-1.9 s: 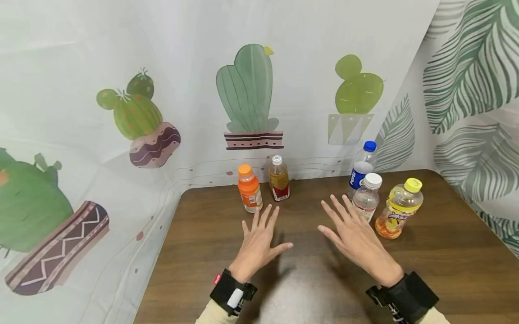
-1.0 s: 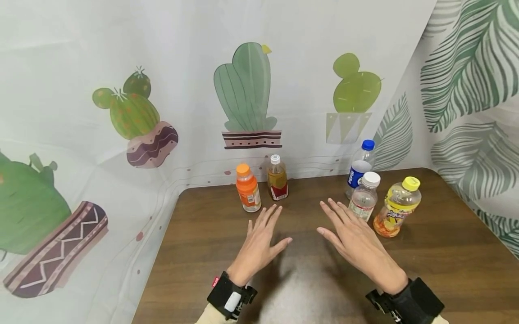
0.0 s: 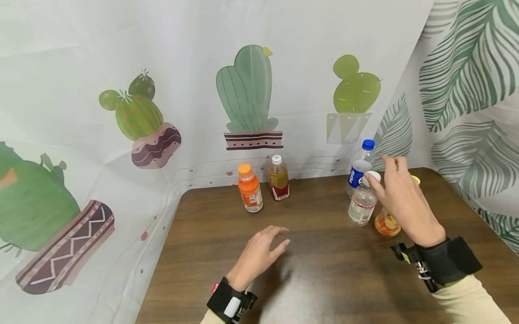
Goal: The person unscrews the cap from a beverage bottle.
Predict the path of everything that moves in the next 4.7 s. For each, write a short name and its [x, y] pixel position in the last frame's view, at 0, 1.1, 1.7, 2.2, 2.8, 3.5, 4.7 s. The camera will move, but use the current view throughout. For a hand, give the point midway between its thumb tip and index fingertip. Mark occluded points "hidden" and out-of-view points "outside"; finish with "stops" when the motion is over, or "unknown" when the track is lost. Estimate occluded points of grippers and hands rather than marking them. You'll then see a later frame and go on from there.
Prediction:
yellow-labeled iced tea bottle: [392, 214] [392, 214] [392, 206] [385, 211] [333, 225] [297, 231] [299, 240]
yellow bottle cap: [415, 181] hidden [408, 181] [404, 185] [345, 193] [304, 198] [304, 206]
left hand: [285, 236] [281, 242] [280, 242] [285, 241] [296, 238] [301, 235] [304, 249]
right hand: [370, 167] [401, 169] [404, 184] [395, 185] [337, 196] [298, 203] [296, 208]

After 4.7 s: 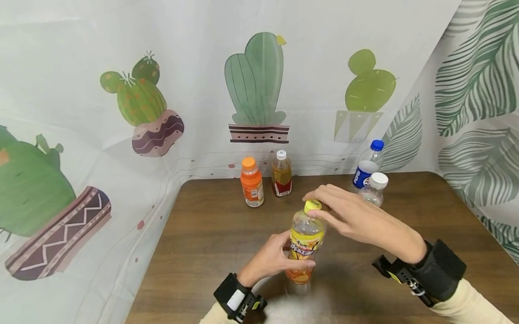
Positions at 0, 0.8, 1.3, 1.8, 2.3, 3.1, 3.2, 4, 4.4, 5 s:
yellow-labeled iced tea bottle: [305, 242] [301, 231] [300, 232] [301, 239] [302, 233] [300, 234] [300, 234] [301, 238] [300, 239] [299, 231]
yellow bottle cap: [313, 207] [311, 197] [310, 198] [310, 207] [314, 202] [311, 202] [311, 203] [310, 207] [310, 210] [313, 202]
left hand: [307, 249] [302, 237] [303, 238] [304, 241] [302, 239] [302, 239] [302, 238] [303, 242] [302, 242] [299, 238]

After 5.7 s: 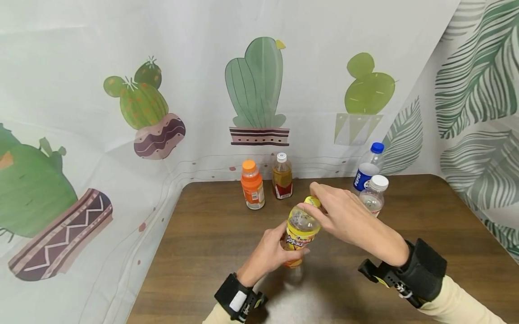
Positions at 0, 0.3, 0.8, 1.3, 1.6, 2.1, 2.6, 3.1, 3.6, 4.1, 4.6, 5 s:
right hand: [305, 206] [303, 208] [299, 215] [300, 209] [306, 206] [305, 205] [302, 199] [299, 203] [298, 207] [301, 200] [302, 204] [298, 205]

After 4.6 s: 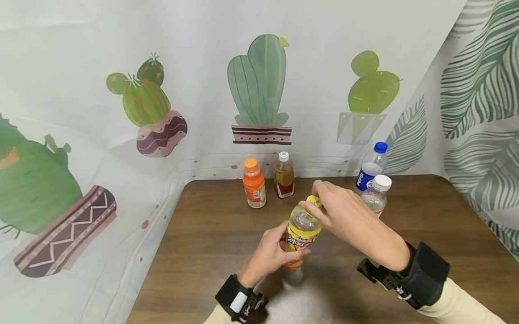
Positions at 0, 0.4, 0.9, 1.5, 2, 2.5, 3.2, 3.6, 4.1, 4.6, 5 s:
yellow bottle cap: [314, 202] [310, 201] [314, 208] [314, 211] [315, 211] [313, 216] [313, 214] [312, 213] [311, 213] [316, 215] [336, 218]
right hand: [305, 203] [301, 204] [302, 210] [307, 209] [304, 211] [303, 215] [306, 222] [305, 214] [302, 214] [309, 212] [324, 219]

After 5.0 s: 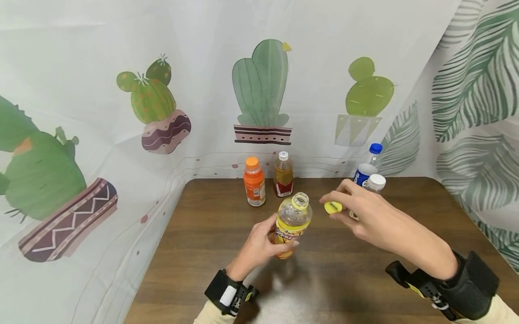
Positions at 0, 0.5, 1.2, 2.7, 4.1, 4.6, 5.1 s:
yellow-labeled iced tea bottle: [291, 226] [290, 225] [291, 224] [297, 222] [311, 228] [350, 218] [405, 208]
yellow bottle cap: [333, 207] [345, 237] [392, 272] [407, 274] stops
left hand: [292, 231] [290, 230] [292, 229] [298, 227] [312, 234] [305, 232] [299, 230]
right hand: [322, 211] [335, 241] [381, 269] [351, 215] [314, 218] [356, 208] [416, 199]

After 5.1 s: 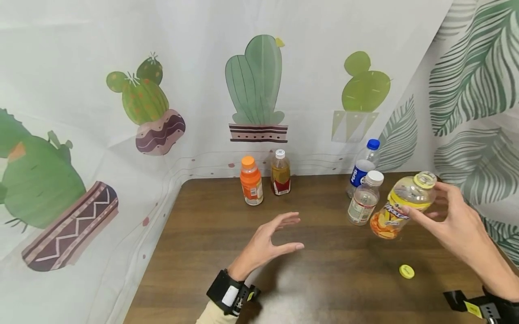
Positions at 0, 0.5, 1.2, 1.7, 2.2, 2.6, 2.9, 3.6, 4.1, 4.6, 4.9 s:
yellow-labeled iced tea bottle: [402, 206] [415, 218] [414, 221] [407, 224] stops
clear bottle with white cap: [365, 198] [365, 198] [365, 198] [365, 198] [365, 198] [365, 198] [365, 198] [359, 198] [359, 197] [343, 198] [324, 209]
right hand: [414, 196] [424, 206] [425, 210] [457, 182] [403, 160] [375, 176] [368, 179] [369, 178] [367, 178] [353, 175] [334, 184]

